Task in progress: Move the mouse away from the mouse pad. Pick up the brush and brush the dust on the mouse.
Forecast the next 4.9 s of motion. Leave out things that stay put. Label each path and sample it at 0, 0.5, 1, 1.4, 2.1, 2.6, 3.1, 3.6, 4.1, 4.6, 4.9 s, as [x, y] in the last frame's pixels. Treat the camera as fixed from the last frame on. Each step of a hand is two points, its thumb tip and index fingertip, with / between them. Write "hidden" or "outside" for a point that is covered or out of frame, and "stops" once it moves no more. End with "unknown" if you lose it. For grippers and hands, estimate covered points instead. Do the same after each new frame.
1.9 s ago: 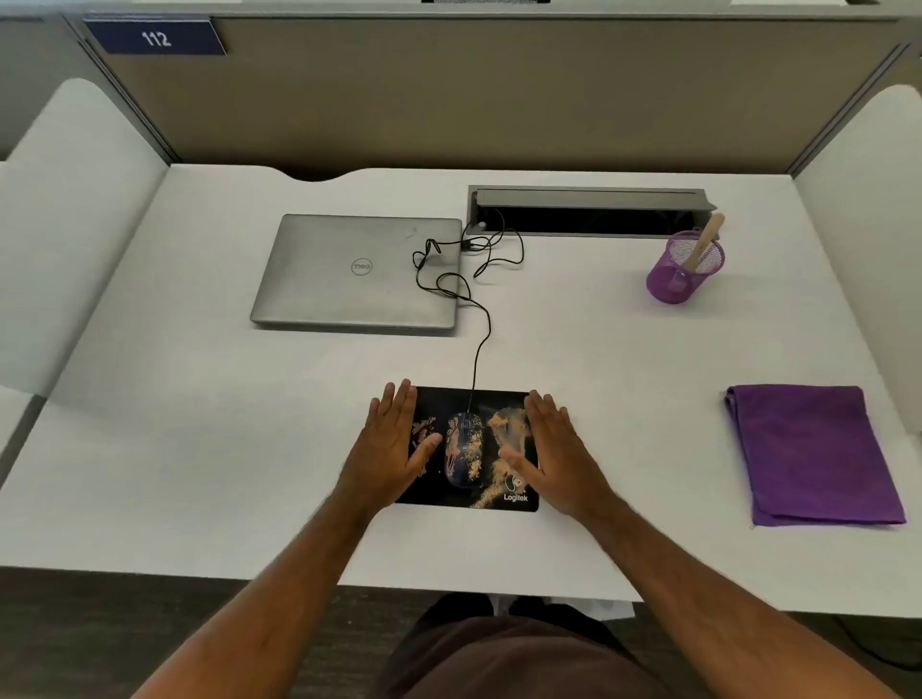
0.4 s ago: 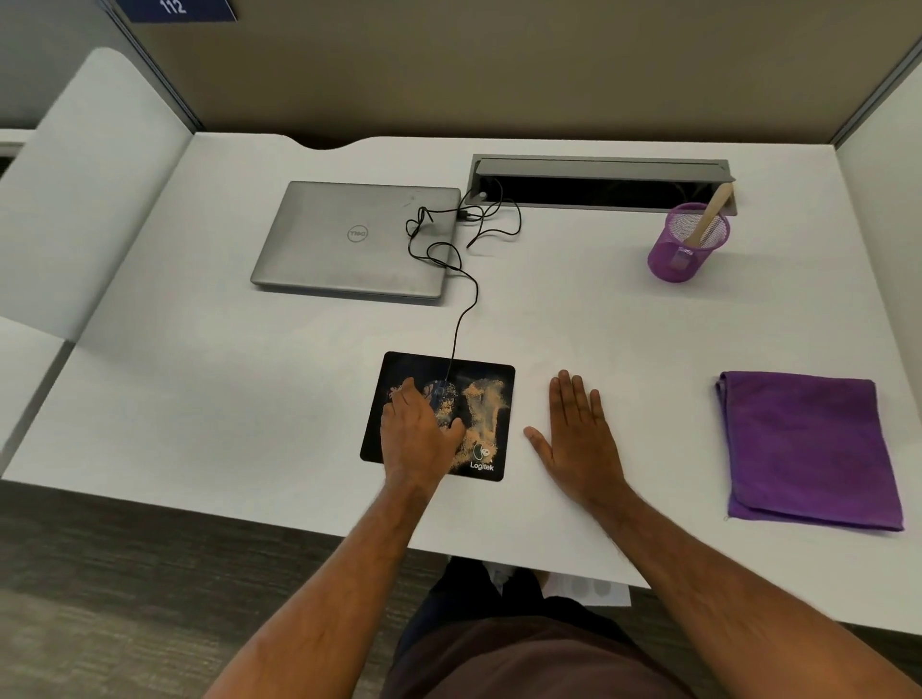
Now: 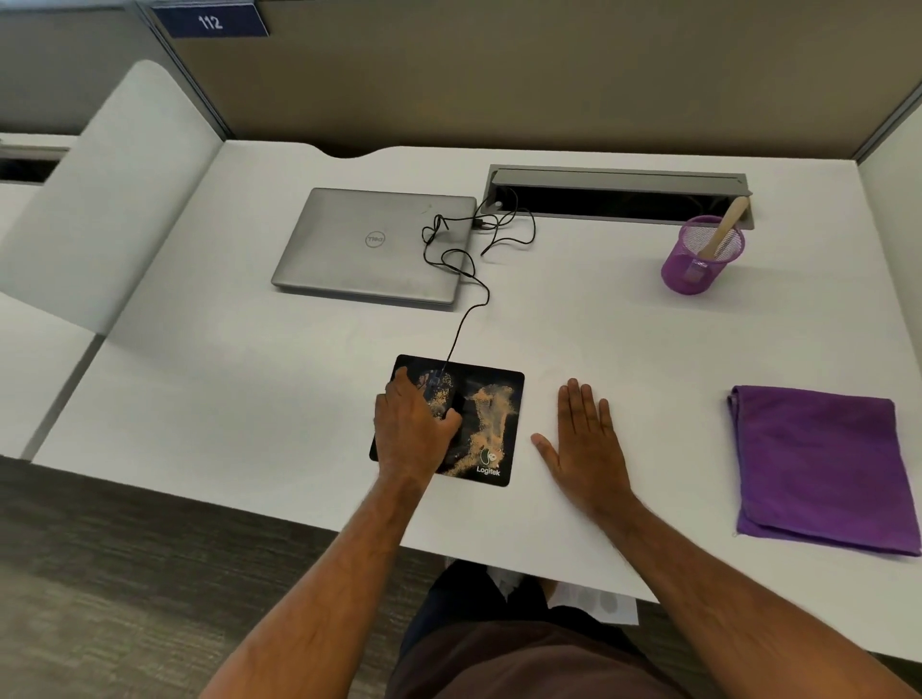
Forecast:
black wired computer mouse: [432, 402] [369, 384] [329, 386] stops
wooden-handled brush with pink bristles: [715, 242] [715, 242] [715, 242] [715, 242] [715, 242] [715, 242] [715, 242] [715, 242] [713, 244] [707, 235] [740, 193]
left hand: [455, 411]/[401, 374] [391, 395]/[337, 360] [347, 394]/[299, 365] [342, 396]/[299, 371] [365, 391]/[328, 357] [442, 360]/[420, 327] [549, 336]/[523, 292] [606, 316]/[582, 275] [616, 315]/[600, 271] [614, 317]/[597, 275] [606, 313]/[595, 276]
right hand: [539, 430]/[568, 392] [538, 432]/[568, 390] [536, 432]/[568, 391] [534, 431]/[566, 390] [535, 432]/[568, 390] [549, 424]/[582, 386] [613, 369]/[645, 344] [693, 279]/[713, 267] [731, 198]/[748, 198] [730, 193]/[731, 203] [771, 168]/[768, 167]

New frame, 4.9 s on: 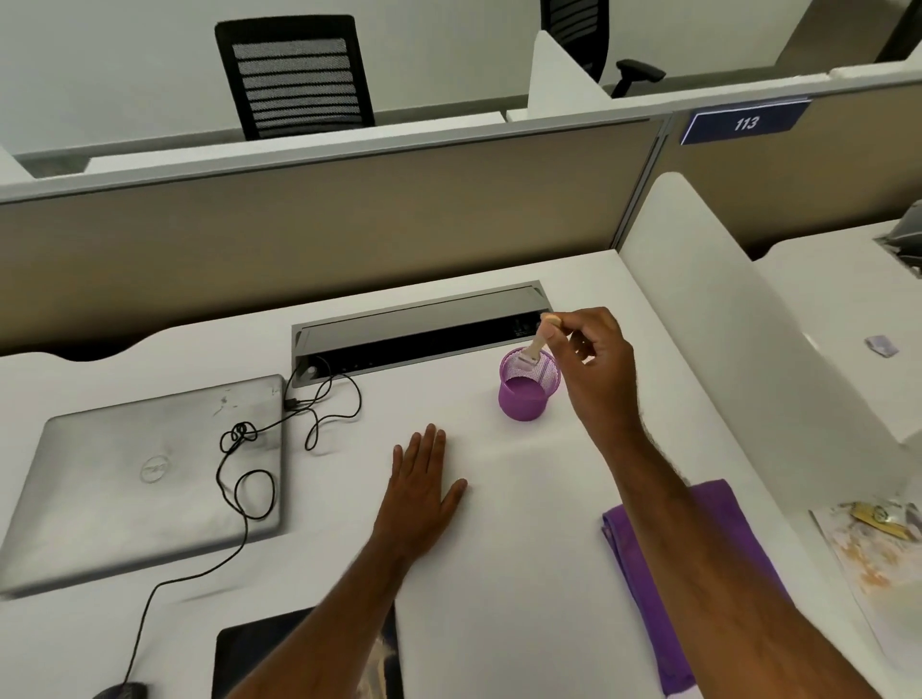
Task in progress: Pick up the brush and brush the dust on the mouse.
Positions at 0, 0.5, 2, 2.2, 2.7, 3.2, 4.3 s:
black wired computer mouse: [121, 692] [121, 692] [121, 692] [121, 692] [121, 692] outside outside
wooden-handled brush with pink bristles: [537, 343] [499, 450] [355, 636] [311, 658] [214, 684] [164, 698] outside
left hand: [460, 478]/[437, 432] [383, 541]/[357, 484] outside outside outside outside outside
right hand: [554, 330]/[552, 325] [503, 444]/[500, 440] [341, 649]/[342, 643] [292, 669]/[290, 668] outside outside outside

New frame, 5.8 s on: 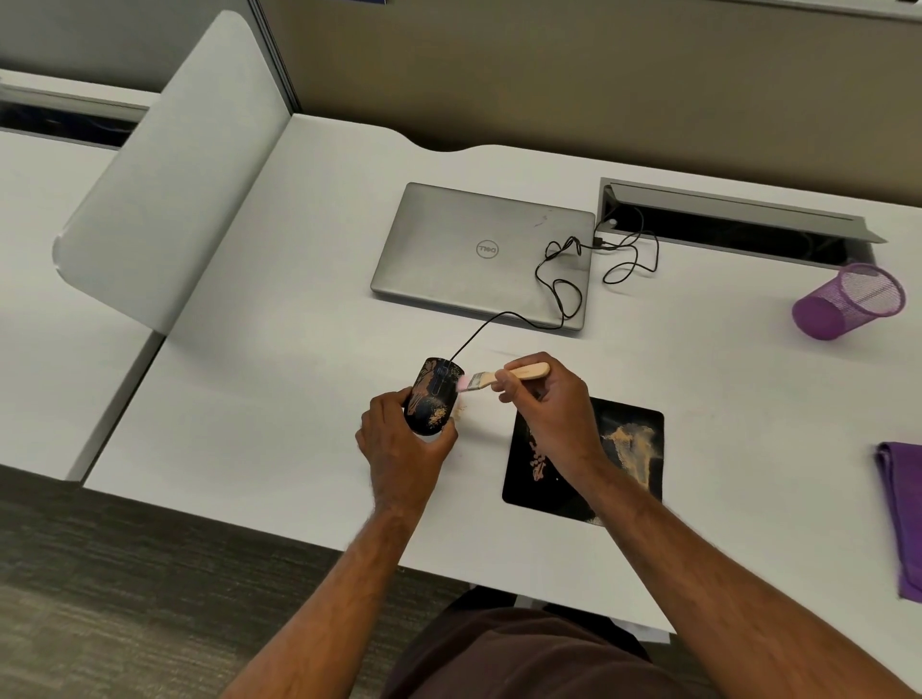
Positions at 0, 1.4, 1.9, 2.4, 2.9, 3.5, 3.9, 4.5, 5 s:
wooden-handled brush with pink bristles: [500, 376] [505, 351] [509, 355] [483, 391] [469, 413] [480, 419] [467, 434] [482, 418] [490, 413]
right hand: [500, 373]/[506, 372] [509, 345]/[512, 346] [512, 349]/[515, 350] [488, 403]/[481, 388] [472, 433]/[463, 410] [481, 434]/[473, 420] [478, 448]/[463, 439] [497, 436]/[482, 427] [501, 432]/[488, 423]

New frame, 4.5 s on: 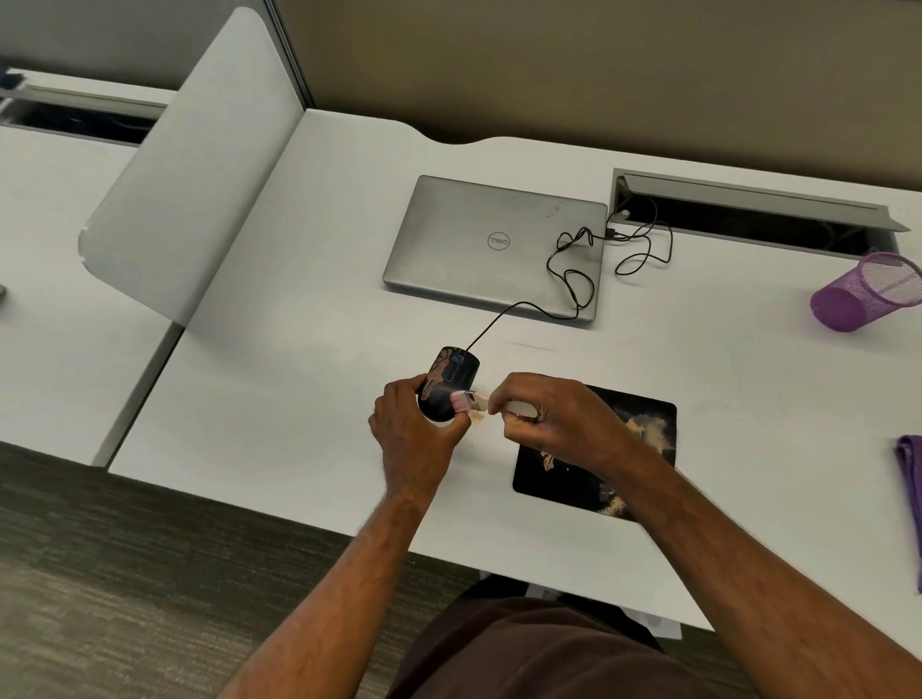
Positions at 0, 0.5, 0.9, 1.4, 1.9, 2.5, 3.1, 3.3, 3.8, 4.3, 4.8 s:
wooden-handled brush with pink bristles: [493, 405] [500, 401] [489, 410] [491, 394] [492, 381] [490, 386] [490, 382] [468, 400] [485, 373] [497, 376] [516, 360]
right hand: [507, 423]/[492, 414] [511, 419]/[498, 410] [497, 422]/[488, 414] [490, 397]/[486, 398] [493, 379]/[491, 381] [492, 377]/[491, 381] [497, 371]/[492, 377] [472, 388]/[467, 394] [492, 360]/[488, 368] [505, 361]/[501, 370] [525, 348]/[518, 356]

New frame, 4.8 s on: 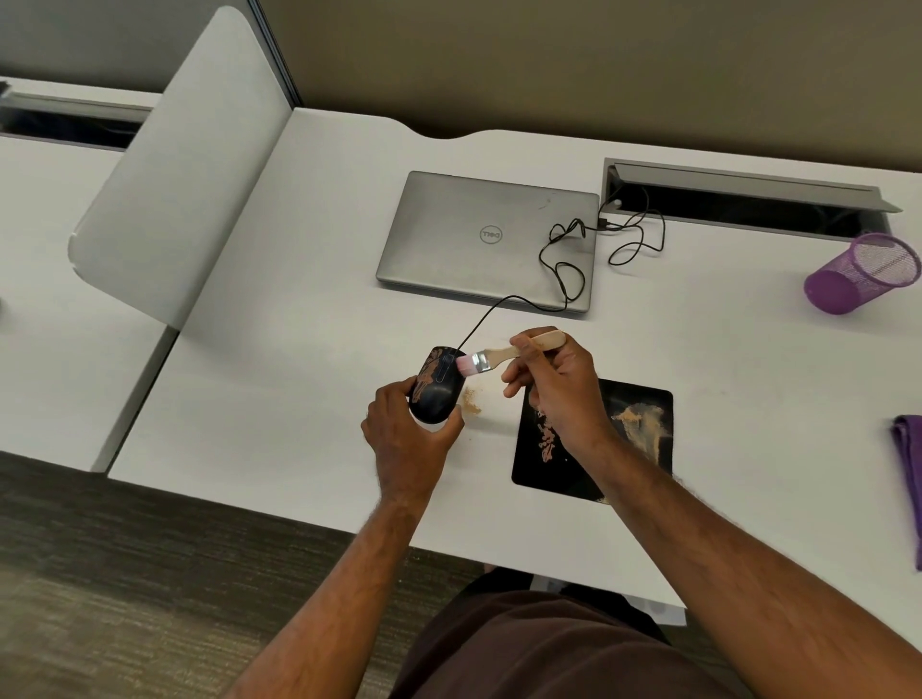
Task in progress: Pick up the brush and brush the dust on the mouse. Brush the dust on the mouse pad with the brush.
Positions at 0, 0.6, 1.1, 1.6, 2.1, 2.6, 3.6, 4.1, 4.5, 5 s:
wooden-handled brush with pink bristles: [510, 352] [516, 349] [551, 359] [582, 383] [629, 394] [677, 411] [691, 417] [670, 417] [676, 407] [700, 405]
left hand: [463, 409]/[416, 385] [462, 409]/[416, 383] [446, 413]/[404, 392] [456, 418]/[412, 400] [462, 422]/[414, 405] [490, 418]/[448, 380] [547, 453]/[517, 405] [550, 459]/[517, 407] stops
right hand: [519, 339]/[513, 348] [532, 336]/[522, 342] [564, 347]/[555, 354] [594, 372]/[585, 382] [642, 383]/[630, 394] [692, 401]/[679, 410] [703, 407]/[691, 417] [681, 408]/[670, 418] [684, 400]/[676, 408] [704, 398]/[698, 406]

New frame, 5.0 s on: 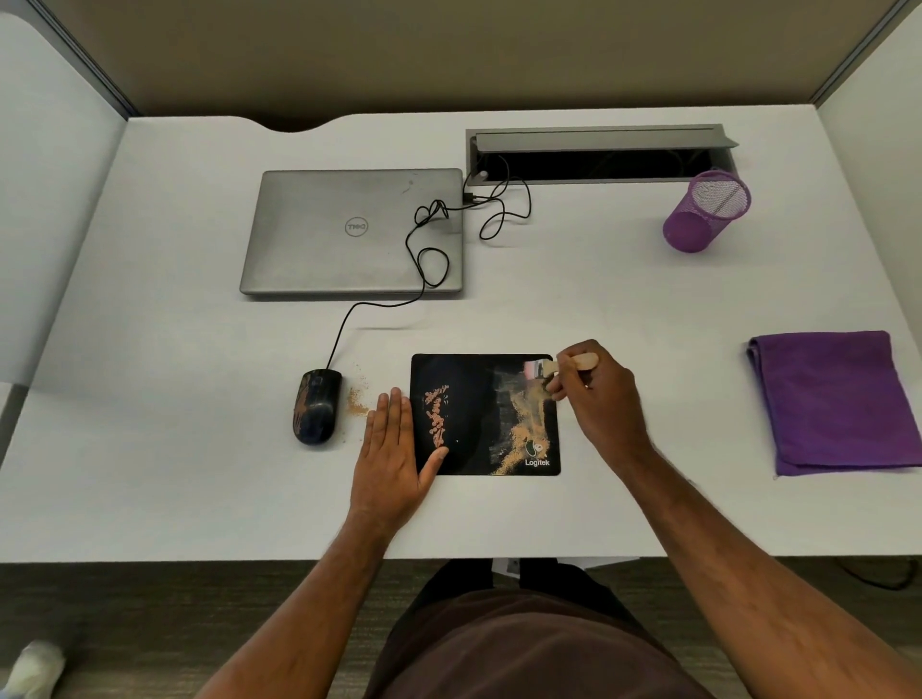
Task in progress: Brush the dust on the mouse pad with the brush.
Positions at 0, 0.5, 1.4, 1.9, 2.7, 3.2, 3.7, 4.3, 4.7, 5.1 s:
wooden-handled brush with pink bristles: [559, 366] [573, 363] [561, 364] [552, 359] [570, 355] [584, 365] [578, 379] [588, 382] [558, 392] [531, 389]
right hand: [561, 359]/[558, 367] [578, 358]/[571, 364] [570, 357]/[562, 366] [557, 354]/[548, 361] [576, 350]/[568, 354] [588, 358]/[580, 363] [585, 371]/[577, 380] [595, 375]/[587, 381] [564, 385]/[559, 393] [533, 382]/[531, 389]

